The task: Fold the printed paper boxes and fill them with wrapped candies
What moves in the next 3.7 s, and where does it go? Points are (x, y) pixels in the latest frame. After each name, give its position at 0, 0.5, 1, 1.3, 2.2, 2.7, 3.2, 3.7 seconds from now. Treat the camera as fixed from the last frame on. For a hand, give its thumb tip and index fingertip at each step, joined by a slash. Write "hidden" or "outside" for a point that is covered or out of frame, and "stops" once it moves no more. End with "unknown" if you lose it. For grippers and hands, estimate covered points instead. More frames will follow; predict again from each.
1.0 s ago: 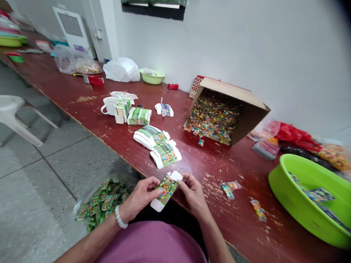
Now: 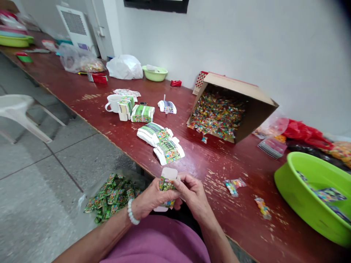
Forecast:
green printed paper candy box: (167, 190) (169, 186) (165, 195) (161, 195) (160, 195) (141, 192) (139, 182) (165, 180)
small wrapped candy packet with blue candies: (205, 140) (205, 140) (205, 140) (205, 140) (205, 140) (203, 138) (196, 141) (176, 166)
left hand: (182, 194)/(178, 197) (173, 183)/(169, 170) (171, 181)/(167, 173) (166, 172)/(173, 174) (169, 175)/(171, 171) (147, 186)/(147, 181) (144, 182)/(140, 183) (172, 181)/(174, 173)
right hand: (175, 181)/(174, 185) (178, 176)/(178, 173) (173, 179)/(174, 179) (171, 181)/(169, 183) (169, 181)/(166, 179) (204, 133)/(205, 132) (198, 142)/(200, 143) (180, 166)/(183, 166)

